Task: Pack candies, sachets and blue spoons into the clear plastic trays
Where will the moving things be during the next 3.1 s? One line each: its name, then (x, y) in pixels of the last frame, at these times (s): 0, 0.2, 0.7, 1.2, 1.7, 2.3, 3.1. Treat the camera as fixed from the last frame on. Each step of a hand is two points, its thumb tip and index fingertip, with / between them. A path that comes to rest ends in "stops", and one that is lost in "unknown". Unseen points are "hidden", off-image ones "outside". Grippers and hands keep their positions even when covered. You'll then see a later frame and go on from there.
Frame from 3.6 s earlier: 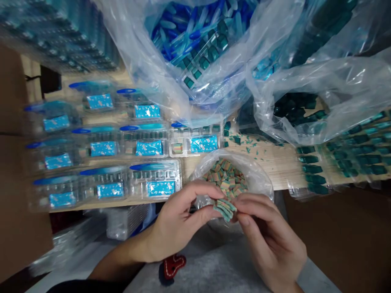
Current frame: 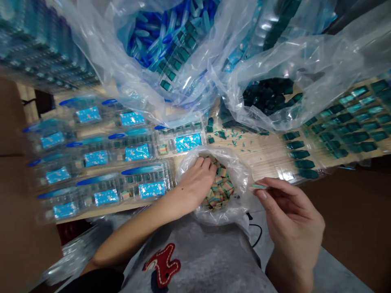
stack of tan and green sachets: (259, 186) (259, 187) (225, 197) (218, 187) (217, 184) (241, 181) (214, 196)
left hand: (206, 176)/(212, 173) (206, 174)/(211, 172) (212, 181)/(211, 179) (215, 185)/(216, 182) (212, 182)/(219, 183) (214, 189)/(218, 185) (209, 191)/(211, 191)
right hand: (254, 190)/(265, 180) (256, 189)/(264, 182) (231, 201)/(232, 202) (226, 191)/(231, 189) (228, 190)/(231, 186) (245, 187)/(257, 172) (225, 205)/(224, 197)

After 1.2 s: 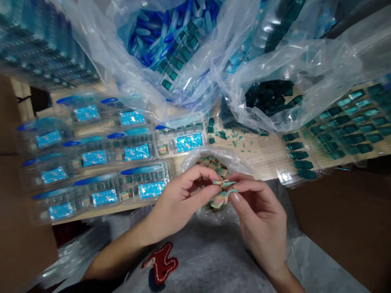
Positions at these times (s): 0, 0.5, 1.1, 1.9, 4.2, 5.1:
stack of tan and green sachets: (226, 188) (226, 186) (250, 183) (224, 198) (109, 155) (113, 158)
left hand: (218, 186)/(219, 183) (215, 183)/(223, 183) (216, 189)/(219, 186) (213, 192)/(215, 192) (109, 155)/(111, 154) (222, 180)/(223, 178)
right hand: (230, 191)/(235, 190) (231, 191)/(235, 187) (248, 188)/(260, 173) (229, 205)/(229, 198) (200, 182)/(205, 170) (271, 188)/(272, 178)

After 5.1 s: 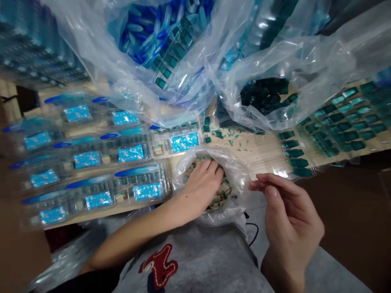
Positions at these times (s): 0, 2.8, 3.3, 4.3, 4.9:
stack of tan and green sachets: hidden (237, 206) (225, 192) (206, 194) (164, 187)
right hand: (266, 186)/(267, 177) (242, 223)/(227, 200) (228, 191)/(235, 185) (218, 194)/(211, 190) unknown

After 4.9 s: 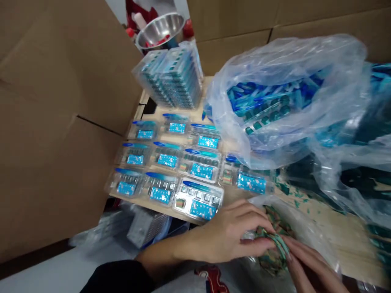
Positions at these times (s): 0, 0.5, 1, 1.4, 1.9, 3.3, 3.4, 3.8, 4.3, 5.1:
stack of tan and green sachets: (276, 242) (185, 140) (189, 141) stops
stack of tan and green sachets: hidden hidden hidden hidden hidden (305, 258) (305, 259) (303, 256) (312, 256) (339, 275)
left hand: (278, 247)/(276, 236) (185, 137)/(186, 140) (186, 140)/(186, 138) (264, 236)/(266, 245) (267, 235)/(273, 234) (295, 253)/(307, 255) (298, 253)/(304, 256) (299, 245)/(296, 248) (305, 251)/(319, 249) (271, 242)/(272, 248)

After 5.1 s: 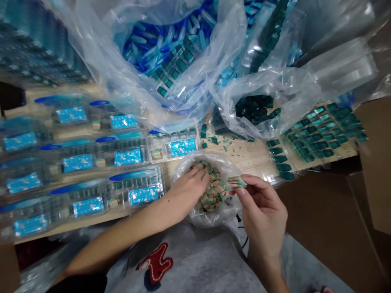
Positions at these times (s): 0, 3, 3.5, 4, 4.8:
stack of tan and green sachets: (236, 182) (16, 116) hidden hidden (37, 124)
left hand: (204, 184)/(208, 188) (39, 116)/(39, 121) unknown

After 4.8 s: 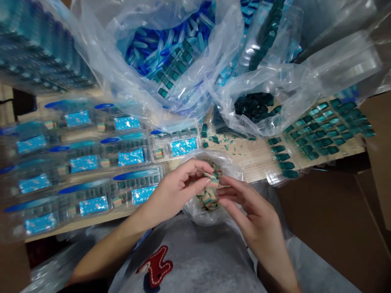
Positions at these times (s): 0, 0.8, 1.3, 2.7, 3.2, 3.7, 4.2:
stack of tan and green sachets: (213, 177) (215, 183) (218, 185) stops
left hand: (208, 179)/(212, 173) (207, 180)/(210, 177) (208, 181)/(214, 180) (210, 181)/(223, 182) (205, 184)/(226, 176) (204, 181)/(206, 161) (214, 204)/(216, 184)
right hand: (221, 199)/(221, 178) (224, 202)/(215, 189) (223, 192)/(219, 182) (219, 193)/(218, 187) (221, 187)/(221, 172) (217, 191)/(218, 181) (219, 190)/(225, 181)

